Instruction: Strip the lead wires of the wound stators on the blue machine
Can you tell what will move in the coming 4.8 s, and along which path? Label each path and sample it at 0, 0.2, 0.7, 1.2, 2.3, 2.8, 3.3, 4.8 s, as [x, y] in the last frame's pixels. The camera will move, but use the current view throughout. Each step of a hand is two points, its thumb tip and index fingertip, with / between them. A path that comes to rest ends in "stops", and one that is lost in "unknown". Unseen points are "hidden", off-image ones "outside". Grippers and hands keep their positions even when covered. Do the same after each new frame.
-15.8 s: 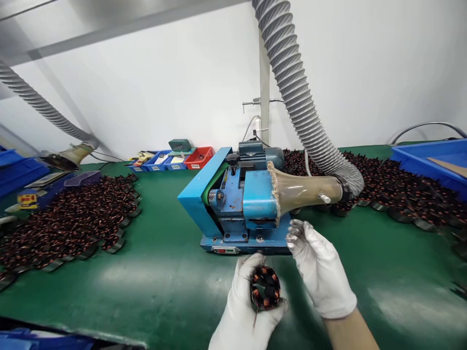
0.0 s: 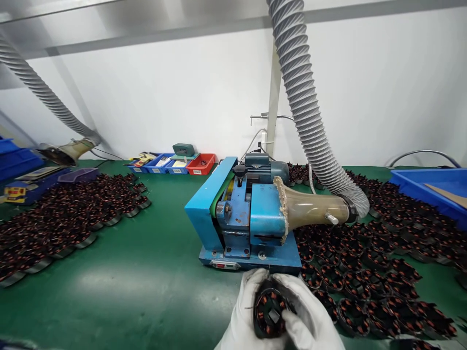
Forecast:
black stator with copper windings: [272, 310] [271, 324] [268, 327] [266, 329] [277, 338] [276, 330] [266, 259] [245, 318]
left hand: [277, 336]/[267, 278] [284, 347]/[271, 288] [271, 348]/[278, 305] [267, 328]/[278, 308] unknown
right hand: [279, 309]/[274, 281] [296, 307]/[285, 298] [284, 321]/[287, 334] [286, 307]/[282, 318] [289, 285]/[285, 286] [298, 258]/[293, 261] [262, 256]/[265, 242] [289, 316]/[289, 283]

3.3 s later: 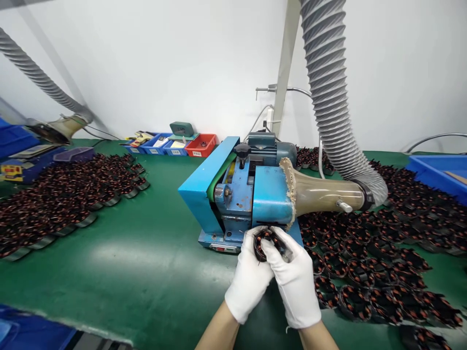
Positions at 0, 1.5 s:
black stator with copper windings: [268, 245] [244, 302]
left hand: [272, 249]/[267, 230] [250, 318]/[248, 280]
right hand: [263, 243]/[267, 228] [290, 303]/[290, 270]

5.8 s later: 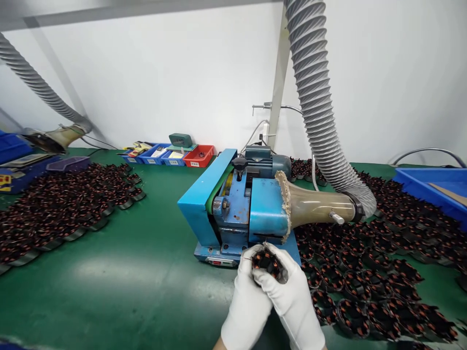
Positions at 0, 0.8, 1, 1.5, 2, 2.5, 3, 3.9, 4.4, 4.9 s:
black stator with copper windings: [267, 264] [270, 314] [256, 299] [265, 311] [266, 314] [283, 341] [278, 337] [263, 267] [267, 255] [264, 257]
right hand: [255, 265]/[262, 244] [287, 322]/[277, 275] [304, 303]/[294, 275] [273, 321]/[274, 281] [281, 308]/[282, 290] [296, 294]/[291, 302] [305, 278]/[302, 289] [260, 264]/[265, 245] [266, 253]/[265, 244] [265, 254]/[265, 243]

